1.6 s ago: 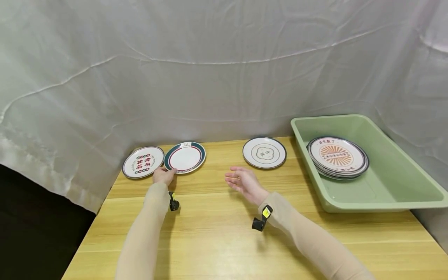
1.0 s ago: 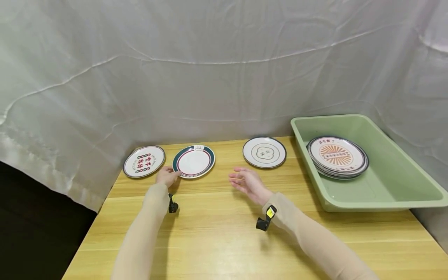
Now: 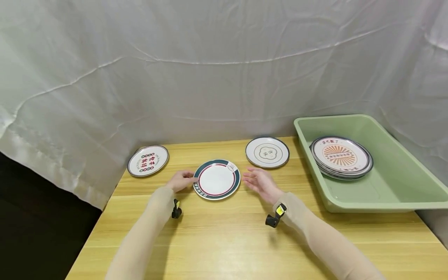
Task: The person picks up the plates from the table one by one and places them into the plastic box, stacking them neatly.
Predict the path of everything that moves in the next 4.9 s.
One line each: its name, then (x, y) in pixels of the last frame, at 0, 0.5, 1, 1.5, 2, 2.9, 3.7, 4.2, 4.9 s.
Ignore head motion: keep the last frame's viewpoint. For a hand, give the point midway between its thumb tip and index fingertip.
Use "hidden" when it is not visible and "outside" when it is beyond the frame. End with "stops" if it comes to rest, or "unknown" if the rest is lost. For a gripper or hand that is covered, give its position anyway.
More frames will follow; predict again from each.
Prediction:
white plate with teal rim and red ring: (217, 180) (217, 179) (217, 179) (219, 178) (222, 180) (231, 184) (234, 181) (235, 178) (237, 172)
left hand: (199, 178) (202, 180) (203, 179) (205, 175) (208, 176) (219, 172) (221, 170) (221, 167) (223, 164)
right hand: (250, 172) (253, 173) (251, 173) (252, 172) (260, 168) (266, 168) (272, 167) (271, 166) (268, 166)

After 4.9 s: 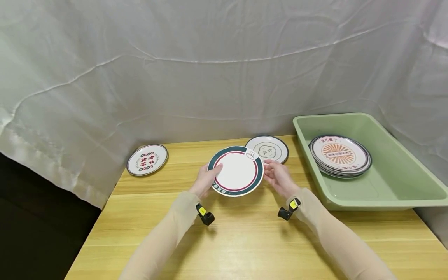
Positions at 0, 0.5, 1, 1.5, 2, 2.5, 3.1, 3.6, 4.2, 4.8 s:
white plate with teal rim and red ring: (236, 171) (239, 169) (241, 171) (240, 172) (242, 172) (243, 175) (245, 176) (246, 174) (252, 171) (264, 160)
left hand: (222, 163) (226, 163) (227, 164) (226, 164) (228, 165) (228, 167) (228, 168) (226, 166) (226, 160) (231, 156)
right hand: (267, 164) (264, 159) (266, 156) (260, 156) (257, 160) (260, 166) (261, 167) (262, 167) (268, 164) (280, 155)

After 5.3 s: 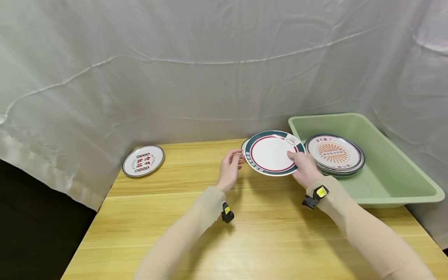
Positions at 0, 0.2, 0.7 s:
white plate with teal rim and red ring: (274, 153) (283, 151) hidden

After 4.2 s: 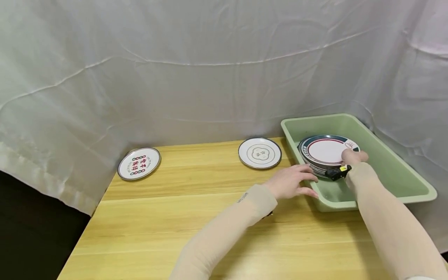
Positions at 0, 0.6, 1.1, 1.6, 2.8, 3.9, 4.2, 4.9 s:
left hand: (319, 189) (319, 189) (319, 189) (314, 181) (229, 148) (243, 158) (248, 159) (249, 162)

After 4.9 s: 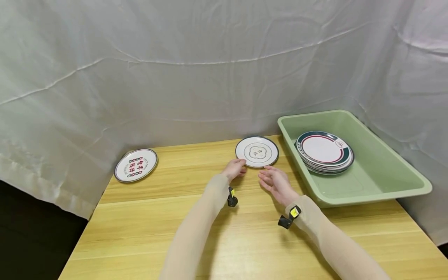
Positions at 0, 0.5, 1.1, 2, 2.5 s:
white plate with thin dark rim and gold emblem: (257, 152) (251, 159) (238, 170) stops
left hand: (246, 160) (241, 169) (221, 174) (219, 168) (222, 171)

